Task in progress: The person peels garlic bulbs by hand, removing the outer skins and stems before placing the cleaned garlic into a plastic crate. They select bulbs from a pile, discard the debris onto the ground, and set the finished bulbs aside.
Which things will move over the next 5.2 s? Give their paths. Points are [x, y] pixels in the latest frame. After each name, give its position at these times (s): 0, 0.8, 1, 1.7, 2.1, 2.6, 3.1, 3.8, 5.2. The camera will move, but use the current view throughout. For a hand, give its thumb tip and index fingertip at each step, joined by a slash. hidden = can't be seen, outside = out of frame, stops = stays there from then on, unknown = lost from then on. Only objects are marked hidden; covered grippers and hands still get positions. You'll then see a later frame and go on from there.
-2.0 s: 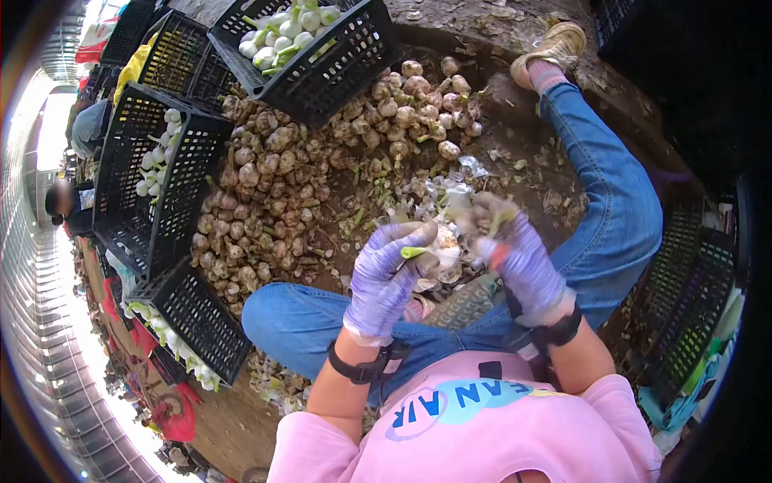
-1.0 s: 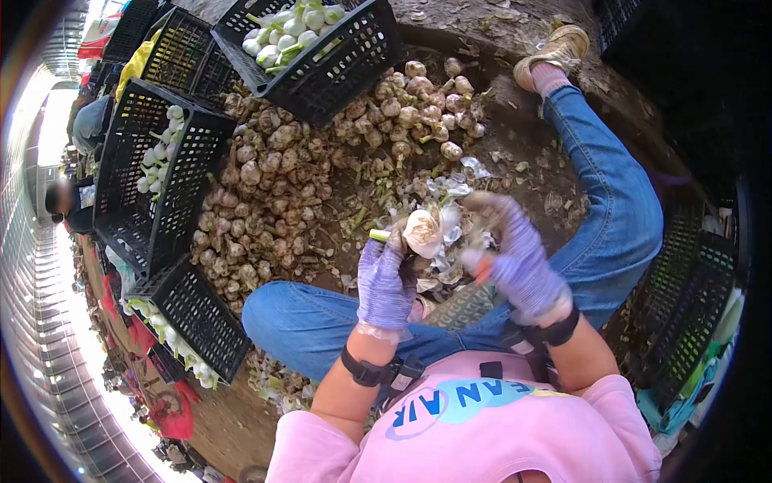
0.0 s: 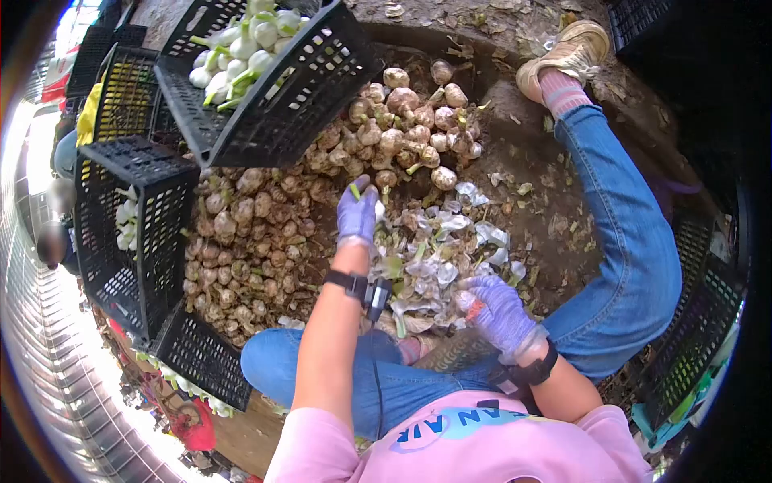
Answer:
garlic bulb with green stem: [375, 209] [411, 348] [405, 402] [402, 411] [405, 408] [398, 400] [388, 407] [383, 406] [406, 417]
garlic bulb with short stem: hidden [433, 327] [431, 389] [417, 392] [425, 394] [426, 370] [421, 397] [428, 390] [437, 393]
left hand: [374, 187]/[367, 179] [447, 361]/[411, 294] [446, 396]/[409, 381] [435, 416]/[401, 365] [435, 406]/[413, 380] [408, 407]/[404, 351] [420, 427]/[426, 351] [415, 415]/[419, 367] [421, 402]/[430, 393]
right hand: [462, 307]/[463, 292] [469, 342]/[461, 311] [455, 390]/[448, 357] [450, 400]/[439, 371] [445, 402]/[435, 370] [453, 369]/[449, 346] [487, 393]/[460, 377] [460, 379]/[455, 358] [454, 388]/[456, 363]

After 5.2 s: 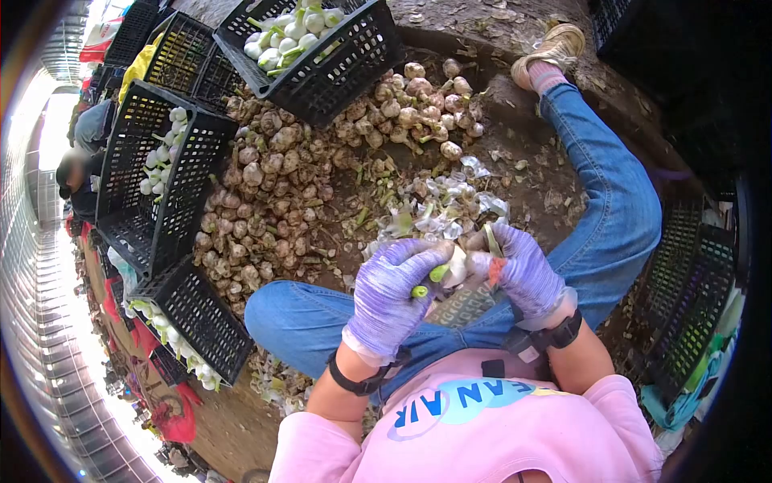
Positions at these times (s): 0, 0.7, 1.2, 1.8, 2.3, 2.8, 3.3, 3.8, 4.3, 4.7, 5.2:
garlic bulb with green stem: [422, 292] [408, 304] [348, 249] hidden hidden hidden hidden hidden hidden hidden hidden
garlic bulb with short stem: [452, 267] [438, 283] [347, 210] hidden hidden hidden hidden hidden hidden hidden hidden
garlic bulb with long green stem: hidden hidden hidden hidden [364, 131] [442, 224] [439, 268] [438, 263] [433, 243] [386, 220] [419, 231]
left hand: [437, 278]/[448, 250] [417, 296]/[418, 261] [322, 219]/[329, 205] [336, 160]/[330, 156] [373, 135]/[345, 127] [458, 255]/[429, 206] [444, 296]/[430, 243] [420, 247]/[419, 220] [420, 249]/[431, 216] [381, 227]/[368, 196] [406, 228]/[403, 208]
right hand: [469, 262]/[467, 246] [472, 254]/[463, 244] [458, 263]/[450, 244] [471, 243]/[472, 236] [471, 215]/[461, 200] [463, 218]/[454, 203] [463, 259]/[455, 248] [455, 261]/[451, 238] [505, 227]/[461, 220] [587, 188]/[570, 167] [438, 249]/[441, 235]

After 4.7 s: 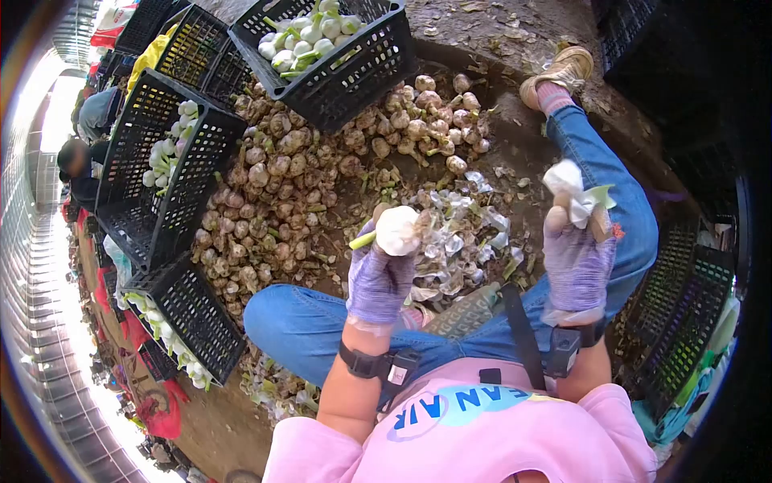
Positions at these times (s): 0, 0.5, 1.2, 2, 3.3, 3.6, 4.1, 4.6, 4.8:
garlic bulb with long green stem: [398, 231] [429, 243] hidden hidden hidden hidden hidden hidden hidden
garlic bulb with pale stem: hidden hidden [396, 120] [463, 238] [450, 270] [447, 261] [451, 269] [442, 271] [448, 278]
left hand: [394, 237]/[381, 205] [417, 239]/[413, 220] [401, 125]/[385, 113] [468, 262]/[458, 210] [462, 298]/[455, 247] [444, 257]/[446, 232] [449, 262]/[457, 253] [450, 290]/[440, 249] [477, 309]/[442, 254]
right hand: [590, 210]/[575, 189] [447, 261]/[451, 247] [462, 239]/[460, 228] [483, 233]/[475, 218] [476, 271]/[462, 257] [471, 273]/[468, 253] [485, 261]/[486, 244] [487, 261]/[481, 235] [474, 275]/[466, 247]

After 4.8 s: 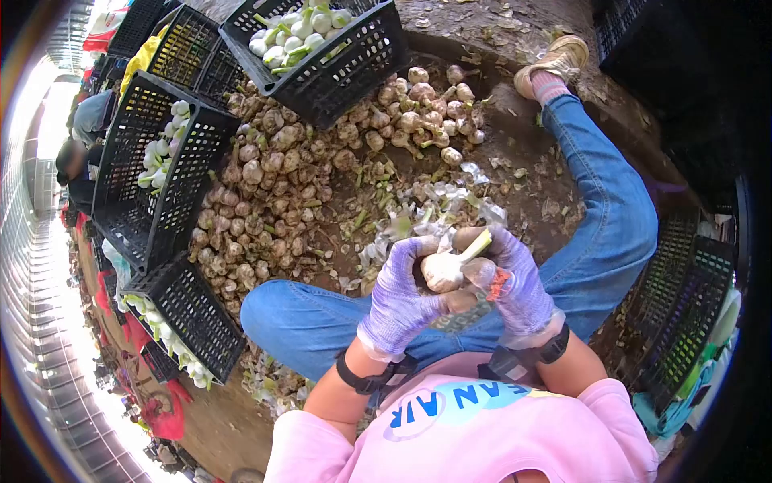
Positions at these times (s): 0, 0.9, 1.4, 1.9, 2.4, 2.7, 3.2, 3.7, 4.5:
garlic bulb with pale stem: [442, 270] [445, 258] [435, 263] [438, 276] [404, 295] [417, 317] [426, 306] [411, 296] hidden
left hand: [471, 303]/[435, 246] [428, 254]/[434, 227] [437, 282]/[436, 231] [451, 289]/[428, 248] [414, 309]/[394, 272] [433, 344]/[400, 301] [421, 324]/[411, 302] [386, 285]/[394, 260] [348, 119]/[337, 119]
right hand: [468, 267]/[460, 239] [464, 266]/[465, 241] [507, 229]/[490, 227] [449, 275]/[445, 249] [444, 321]/[451, 242] [437, 338]/[449, 290] [471, 270]/[476, 254] [436, 298]/[425, 272] [444, 254]/[431, 234]

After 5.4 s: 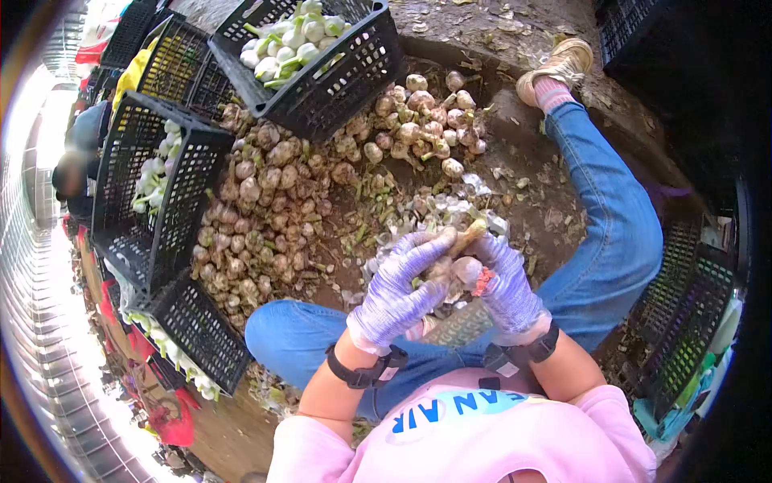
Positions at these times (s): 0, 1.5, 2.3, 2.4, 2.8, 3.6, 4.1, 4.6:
garlic bulb with thin stem: [442, 267] [427, 302] [419, 284] [416, 289] [375, 276] [421, 307] [425, 314] [424, 323]
left hand: [445, 285]/[446, 236] [444, 329]/[422, 278] [418, 303]/[406, 262] [410, 299]/[405, 269] [350, 293]/[366, 265] [398, 314]/[402, 292] [402, 315]/[405, 298] [402, 316]/[403, 301]
right hand: [461, 262]/[452, 237] [451, 307]/[447, 282] [478, 283]/[452, 271] [475, 286]/[453, 276] [472, 319]/[479, 267] [446, 321]/[445, 306] [449, 319]/[442, 301] [448, 329]/[445, 308]

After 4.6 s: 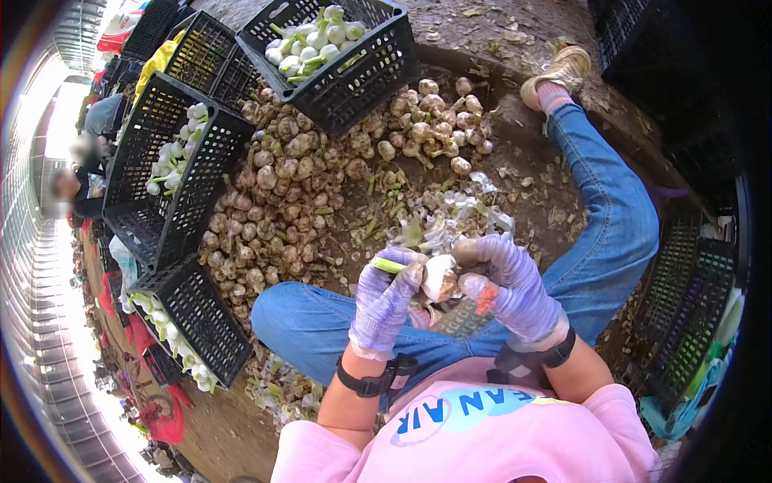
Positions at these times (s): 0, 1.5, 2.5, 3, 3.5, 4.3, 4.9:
garlic bulb with thin stem: [440, 277] [145, 154] hidden hidden hidden hidden hidden
large garlic bulb with thick stem: hidden hidden [440, 183] [431, 270] [441, 257] [437, 251] [435, 209]
left hand: [419, 269]/[419, 259] [193, 179]/[206, 162] [449, 207]/[426, 160] [450, 295]/[421, 257] [396, 251]/[449, 252] [418, 289]/[410, 261] [414, 219]/[406, 201]
right hand: [465, 279]/[461, 260] [469, 243]/[462, 234] [466, 232]/[469, 206] [459, 258]/[447, 244] [464, 270]/[456, 241] [580, 188]/[566, 161] [506, 183]/[508, 179]

